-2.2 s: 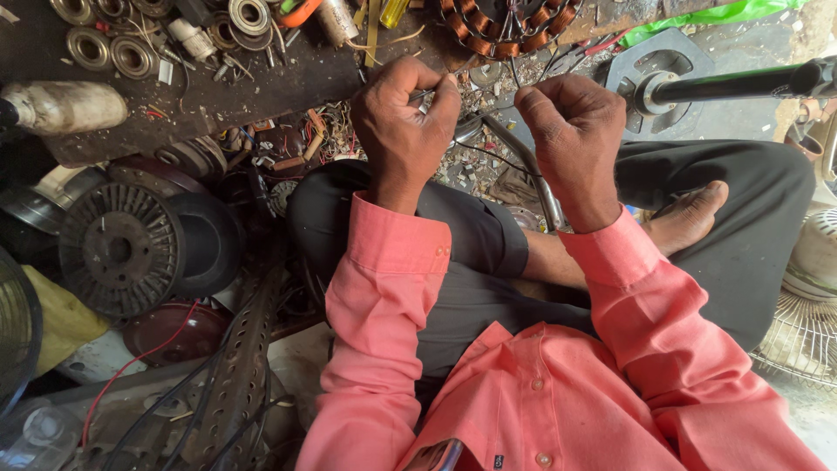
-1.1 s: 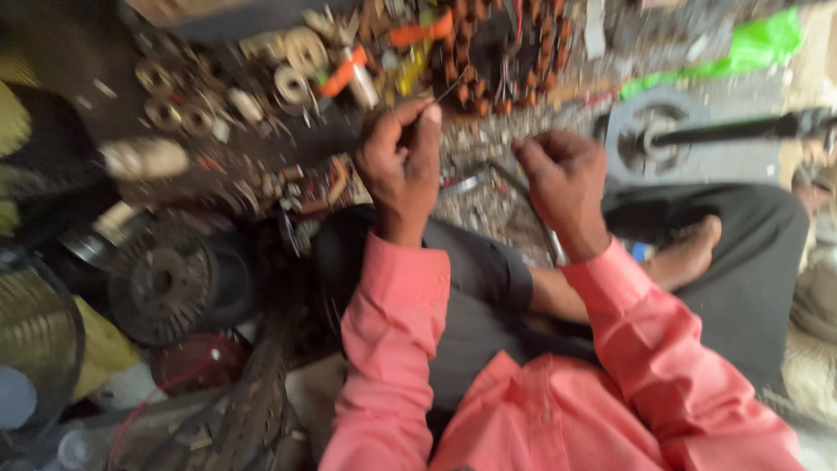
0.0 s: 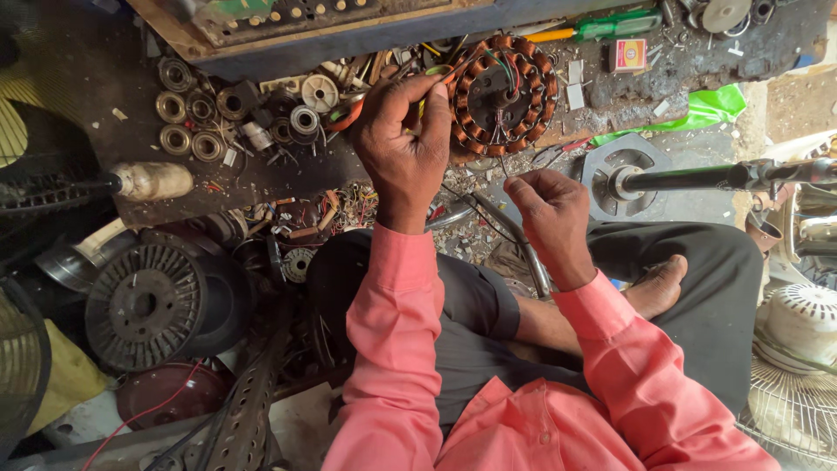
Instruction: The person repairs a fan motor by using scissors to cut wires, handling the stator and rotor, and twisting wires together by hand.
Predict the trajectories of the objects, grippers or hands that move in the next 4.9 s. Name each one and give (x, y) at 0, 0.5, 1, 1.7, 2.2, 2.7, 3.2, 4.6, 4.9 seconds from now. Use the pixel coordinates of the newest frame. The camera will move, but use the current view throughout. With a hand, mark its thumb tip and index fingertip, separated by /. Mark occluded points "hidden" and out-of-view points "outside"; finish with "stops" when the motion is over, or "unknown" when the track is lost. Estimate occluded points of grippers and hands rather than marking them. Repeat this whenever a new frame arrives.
orange-handled scissors: (356, 110) (356, 110) (356, 110) (356, 110) (356, 110) (356, 110) (356, 110) (356, 110) (513, 5)
thin black lead wire: (449, 76) (464, 73) (468, 83) (475, 84) (464, 152) (472, 162) (470, 151) (699, 67) outside
thin black lead wire: (506, 177) (510, 174) (509, 175) (512, 177) (513, 175) (515, 175) (515, 178) (702, 72) outside
left hand: (439, 86)/(433, 76) (456, 81)/(451, 70) (460, 90)/(456, 81) (465, 91)/(461, 82) (455, 151)/(443, 158) (464, 160)/(449, 170) (465, 151)/(455, 158) outside (470, 12)/outside
right hand: (513, 182)/(511, 187) (516, 180)/(513, 188) (517, 181)/(514, 188) (518, 183)/(516, 190) (520, 182)/(517, 191) (520, 181)/(517, 192) (522, 185)/(518, 192) (705, 82)/(687, 86) outside

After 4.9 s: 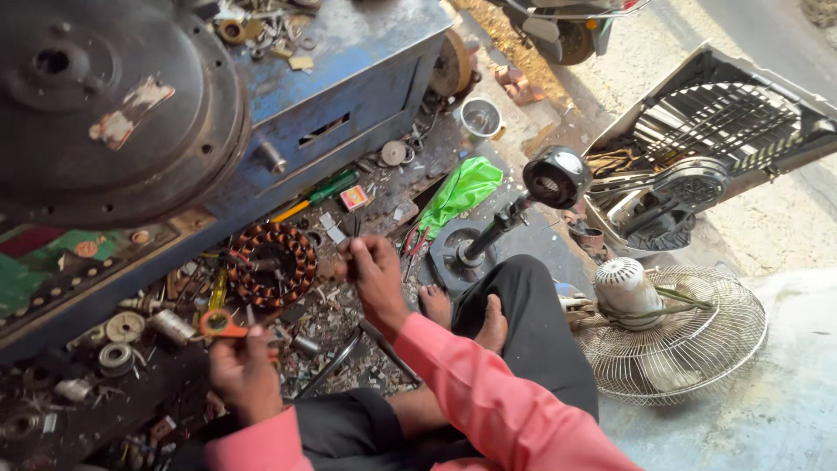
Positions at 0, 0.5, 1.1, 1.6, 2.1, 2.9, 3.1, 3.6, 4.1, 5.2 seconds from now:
orange-handled scissors: (233, 332) (273, 395) (290, 398) (287, 396) (284, 391) (285, 388) (281, 390) (288, 387) (303, 381) (302, 377)
thin black lead wire: (353, 238) (330, 287) hidden hidden hidden hidden hidden hidden hidden hidden
thin black lead wire: (357, 238) (333, 286) hidden hidden hidden hidden hidden hidden hidden hidden
left hand: (253, 330)/(246, 327) (291, 392)/(281, 395) (300, 389)/(290, 392) (300, 387)/(284, 386) (298, 381)/(282, 379) (298, 379)/(288, 376) (296, 380)/(292, 379) (299, 379)/(294, 380) (314, 373)/(307, 377) (312, 369)/(305, 372)
right hand: (355, 244)/(351, 252) (332, 289)/(336, 293) (332, 301)/(336, 303) (332, 301)/(333, 297) (332, 295)/(335, 294) stops

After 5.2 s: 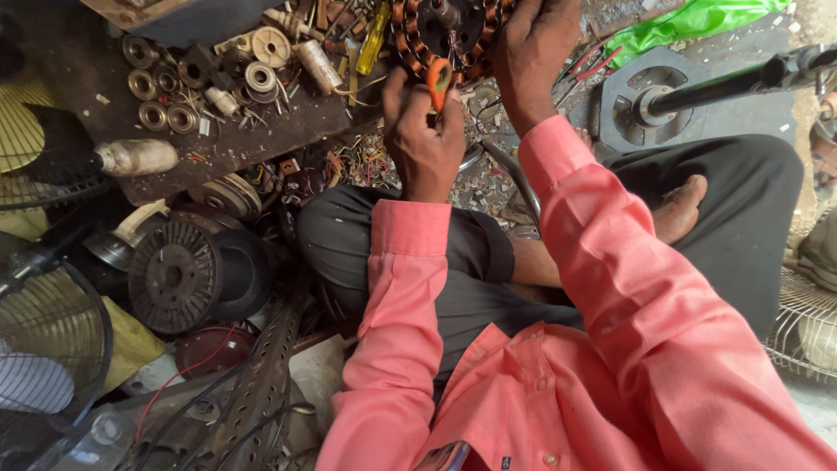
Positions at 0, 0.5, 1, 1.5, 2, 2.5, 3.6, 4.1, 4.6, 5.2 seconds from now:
orange-handled scissors: (437, 99) (328, 36) (331, 1) (309, 78) stops
thin black lead wire: hidden hidden (473, 157) (455, 155) (434, 145) (405, 151) (394, 124) stops
thin black lead wire: hidden hidden (476, 150) (462, 138) (441, 126) (446, 127) (438, 125) stops
left hand: (451, 94)/(440, 91) (331, 59)/(322, 38) (319, 16)/outside (434, 158)/(427, 145) (433, 156)/(437, 158) (400, 148)/(401, 141) (391, 134)/(384, 132) stops
right hand: outside (542, 22)/(541, 30) (481, 155)/(477, 159) (473, 134)/(469, 138) (450, 131)/(442, 133) (455, 128)/(448, 135) (445, 130)/(443, 149) stops

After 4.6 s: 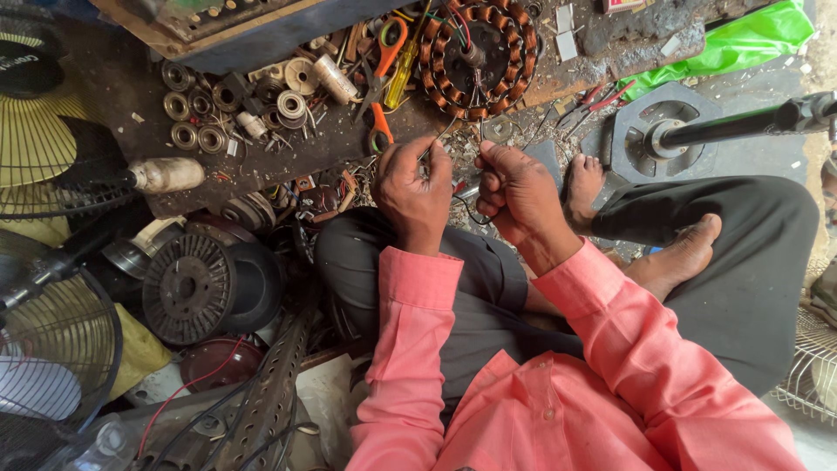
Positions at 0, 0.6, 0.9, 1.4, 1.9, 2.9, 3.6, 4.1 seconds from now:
thin black lead wire: (439, 135) (443, 135) (442, 135) (441, 132) (444, 133) (441, 132) (437, 132) (492, 144)
left hand: (436, 144)/(431, 139) (439, 142)/(433, 139) (437, 141)/(431, 137) (437, 139)/(431, 136) (440, 139)/(435, 136) (438, 140)/(431, 137) (433, 138)/(427, 136) (487, 163)/(486, 159)
right hand: (490, 144)/(487, 162) (489, 144)/(486, 162) (491, 144)/(488, 161) (494, 144)/(490, 160) (493, 143)/(490, 160) (489, 143)/(489, 161) (492, 140)/(489, 157) (505, 142)/(495, 138)

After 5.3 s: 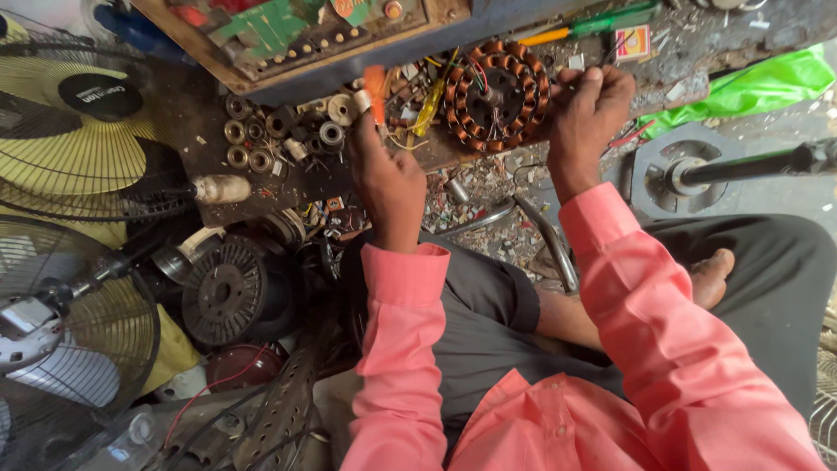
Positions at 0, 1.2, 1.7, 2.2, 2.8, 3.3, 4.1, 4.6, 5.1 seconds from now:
orange-handled scissors: (377, 107) (460, 132) (465, 132) (464, 132) (504, 134) (500, 132) (435, 139) (429, 146) (429, 146)
thin black lead wire: (602, 65) (587, 68) (590, 67) (591, 64) (592, 61) (592, 65) (545, 164) (515, 227) (484, 211)
thin black lead wire: (605, 64) (590, 67) (593, 66) (594, 63) (596, 60) (595, 64) (551, 156) (523, 214) (515, 197)
left hand: (394, 148)/(367, 110) (473, 138)/(460, 137) (476, 139)/(462, 139) (474, 140)/(462, 139) (524, 137)/(508, 131) (521, 135)/(507, 134) (456, 146)/(445, 145) (474, 190)/(472, 187) (475, 206)/(477, 199)
right hand: (595, 69)/(594, 71) (585, 73)/(585, 75) (587, 72)/(585, 74) (586, 72)/(584, 75) (591, 67)/(590, 69) (588, 71)/(588, 73) (591, 70)/(591, 71) (526, 218)/(525, 221) (529, 200)/(523, 198)

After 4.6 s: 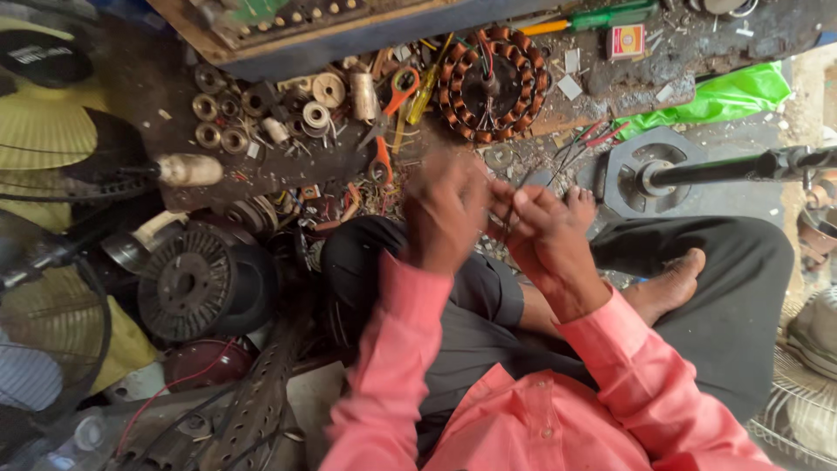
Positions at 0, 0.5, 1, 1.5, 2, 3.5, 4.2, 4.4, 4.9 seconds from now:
thin black lead wire: (510, 203) (478, 185) (482, 115) (487, 126) stops
thin black lead wire: (519, 190) (510, 172) (548, 149) (546, 139) (545, 139) (540, 132) stops
left hand: (471, 162)/(469, 157) (470, 180)/(470, 173) (478, 113)/(473, 113) (476, 127)/(472, 133) stops
right hand: (522, 194)/(521, 197) (524, 176)/(518, 173) (558, 161)/(558, 150) (554, 151)/(554, 141) (556, 151)/(554, 140) (546, 146)/(543, 138) stops

